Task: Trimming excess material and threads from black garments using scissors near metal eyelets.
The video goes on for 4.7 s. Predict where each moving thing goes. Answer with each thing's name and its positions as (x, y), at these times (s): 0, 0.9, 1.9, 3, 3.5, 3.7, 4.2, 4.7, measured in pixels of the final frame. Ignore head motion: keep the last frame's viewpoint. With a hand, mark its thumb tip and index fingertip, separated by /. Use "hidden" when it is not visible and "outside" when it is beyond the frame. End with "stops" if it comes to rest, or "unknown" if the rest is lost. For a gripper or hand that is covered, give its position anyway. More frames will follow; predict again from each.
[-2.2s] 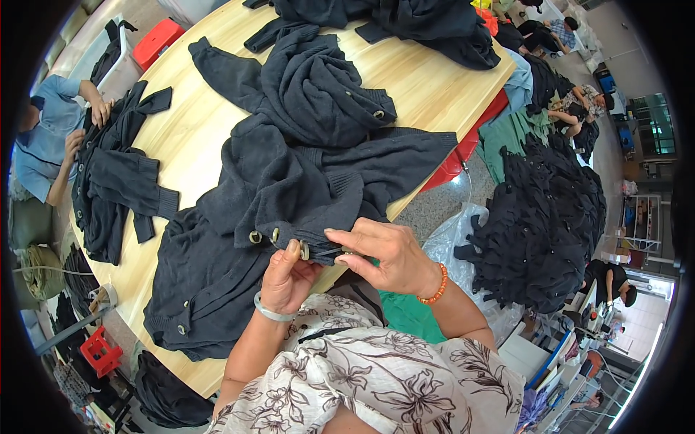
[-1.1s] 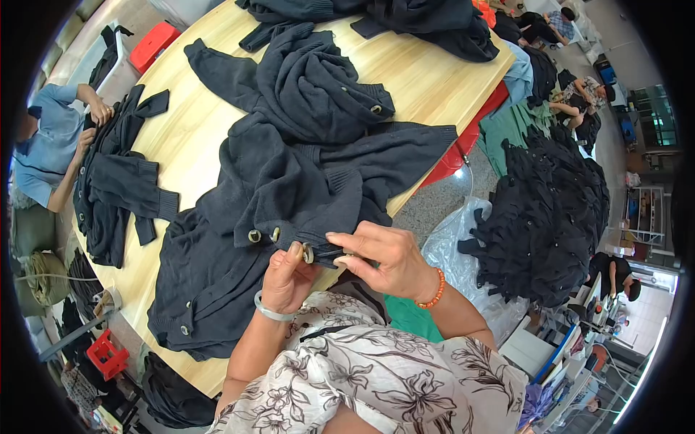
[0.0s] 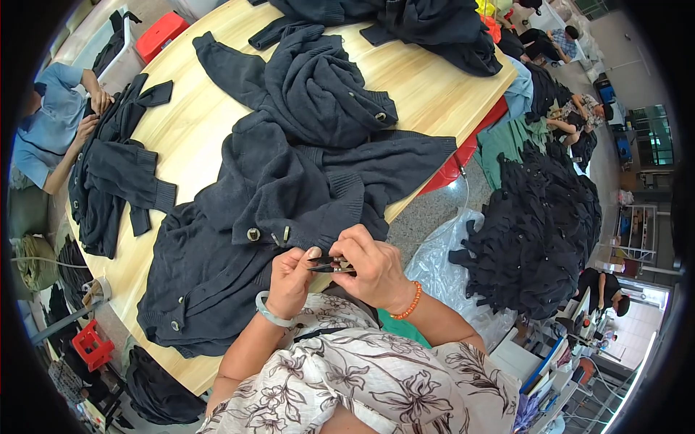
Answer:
black buttoned cardigan: (299, 195) (299, 193) (301, 193) (296, 196) (296, 202) (296, 202) (269, 201) (308, 187)
small thread snips: (331, 265) (349, 247) (361, 241) (360, 251) (354, 285) (356, 281) (346, 253) (537, 196)
left hand: (311, 252)/(313, 267) (320, 253)/(319, 251) (327, 255)/(325, 240) (327, 258)/(324, 240) (281, 235)/(296, 222) (276, 235)/(287, 226) (318, 250)/(333, 256) (314, 224)/(285, 192)
right hand: (337, 269)/(339, 252) (352, 248)/(335, 232) (347, 232)/(343, 225) (340, 257)/(349, 247) (352, 283)/(347, 274) (359, 281)/(353, 274) (328, 261)/(322, 225) (483, 211)/(494, 175)

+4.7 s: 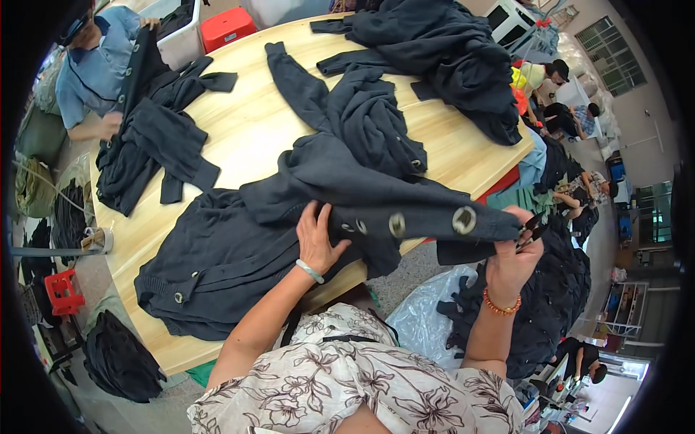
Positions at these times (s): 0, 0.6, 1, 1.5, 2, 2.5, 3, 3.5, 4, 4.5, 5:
black buttoned cardigan: (364, 201) (413, 190) (441, 137) (234, 195) (215, 240) (200, 251) stops
black buttoned cardigan: (364, 117) (364, 117) (364, 117) (364, 117) (364, 117) (371, 131) (369, 137) (366, 190) (332, 222) (349, 204) (372, 183)
small thread snips: (531, 230) (556, 187) (475, 199) (468, 215) (273, 270) (309, 248) (352, 221) (399, 191) (425, 173) (456, 160) (437, 217)
left hand: (342, 239)/(328, 204) (327, 122)/(339, 113) unknown
right hand: (495, 235)/(504, 215) (541, 179)/(541, 172) (456, 218)/(465, 177) (423, 205)/(453, 176) (269, 279)/(264, 269) (394, 187)/(413, 169) (386, 197)/(389, 199) (387, 211)/(389, 163) (414, 172)/(407, 158) (439, 164)/(444, 146) (424, 218)/(427, 202)

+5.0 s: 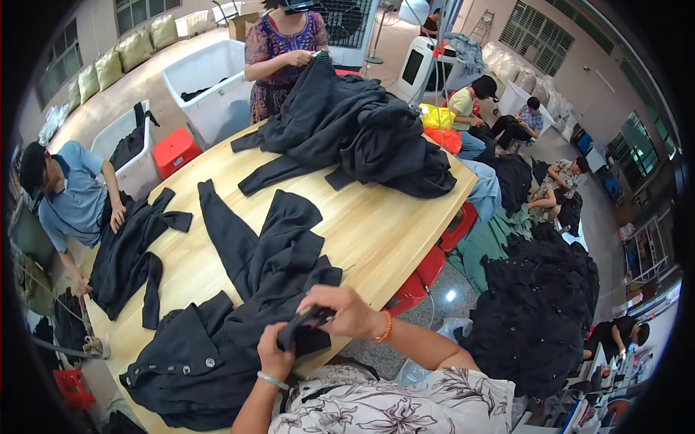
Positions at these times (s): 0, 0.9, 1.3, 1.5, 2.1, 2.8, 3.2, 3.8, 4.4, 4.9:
black buttoned cardigan: (277, 293) (297, 233) (139, 380) (179, 360) (219, 343) stops
small thread snips: (319, 316) (217, 385) (177, 406) (191, 382) (262, 363) (357, 189) (357, 147) (359, 198) (380, 133) (406, 142)
left hand: (287, 336)/(280, 324) (116, 245)/(118, 225) (85, 379)/(82, 365) (141, 400)/(130, 398) (200, 379)/(183, 362) (258, 363)/(245, 351) (270, 366)/(253, 353) (298, 345)/(283, 330) (320, 325)/(307, 313) (337, 325)/(322, 315)
right hand: (309, 319)/(303, 306) (394, 134)/(401, 127) (177, 403)/(152, 395) (193, 384)/(183, 379) (261, 366)/(262, 363) (361, 188)/(356, 180) (351, 163)/(351, 163) (358, 200)/(359, 200) (383, 137)/(378, 121) (400, 144)/(401, 131)

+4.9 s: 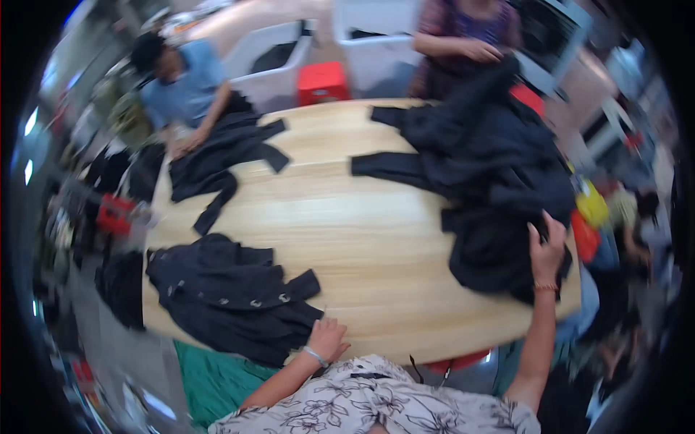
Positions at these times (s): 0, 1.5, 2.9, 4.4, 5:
black buttoned cardigan: (228, 298) (228, 298) (223, 293) (221, 291) (212, 290)
small thread snips: (541, 230) (471, 330) hidden hidden hidden
red air blow gun: hidden hidden (288, 294) (201, 333) (211, 343)
left hand: (345, 346)/(341, 328) (316, 334)/(331, 300) (188, 299)/(181, 285) (174, 299)/(173, 293) (185, 309)/(180, 295)
right hand: (533, 227)/(543, 213) (442, 338)/(453, 336) (292, 310)/(296, 301) (206, 341)/(205, 332) (211, 352)/(214, 342)

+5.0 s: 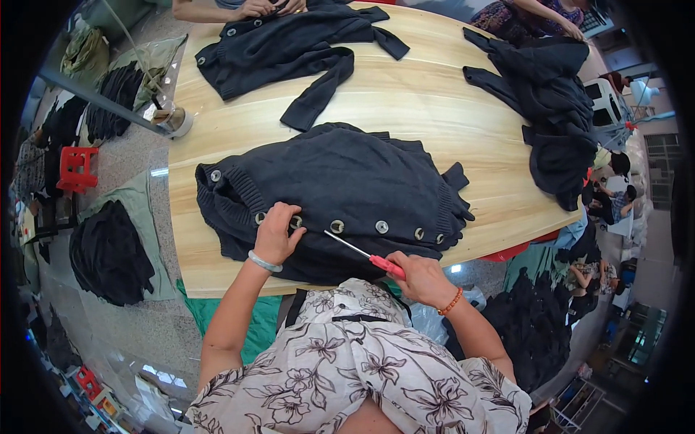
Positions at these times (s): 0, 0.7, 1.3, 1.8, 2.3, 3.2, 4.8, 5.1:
black buttoned cardigan: (331, 195) (336, 196) (339, 192) (337, 190) (333, 191) (326, 201) (331, 215) (346, 202)
red air blow gun: (383, 265) (397, 273) (428, 277) (438, 283) (447, 287) (441, 233) (486, 209) (467, 193)
left hand: (303, 231)/(298, 210) (331, 234)/(336, 224) (375, 232)/(381, 217) (405, 239)/(413, 227) (413, 240)/(420, 231) (285, 230)/(292, 204) (230, 210)/(230, 203) (312, 197)/(310, 173)
right hand: (390, 276)/(390, 261) (403, 285)/(405, 273) (428, 288)/(431, 277) (437, 293)/(439, 283) (445, 298)/(447, 290) (426, 249)/(440, 225) (468, 225)/(476, 218) (479, 203)/(481, 207)

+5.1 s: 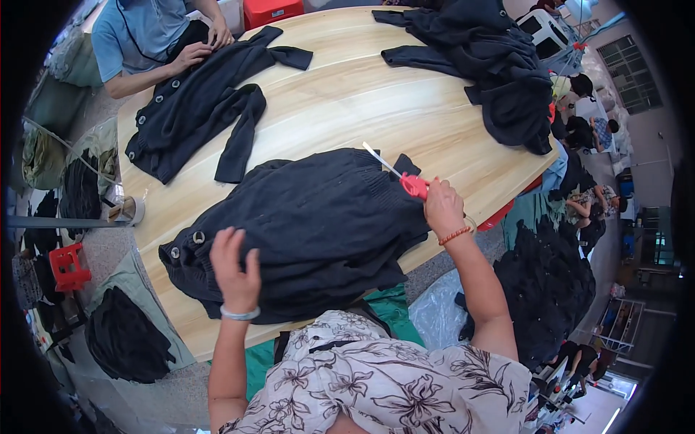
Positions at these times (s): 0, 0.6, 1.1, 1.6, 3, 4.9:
black buttoned cardigan: (304, 233) (290, 233) (290, 233) (290, 233) (296, 235) (268, 74)
red air blow gun: (414, 186) (428, 224) (310, 252) (409, 220) (319, 298) hidden
left hand: (254, 253)/(242, 233) (376, 229)/(377, 203) (377, 229)/(378, 204) (376, 231)/(375, 206) (215, 222)/(210, 219) (90, 100)/(90, 74)
right hand: (430, 192)/(434, 194) (433, 231)/(439, 226) (337, 253)/(341, 242) (411, 234)/(422, 229) (328, 306)/(320, 291) (363, 108)/(368, 97)

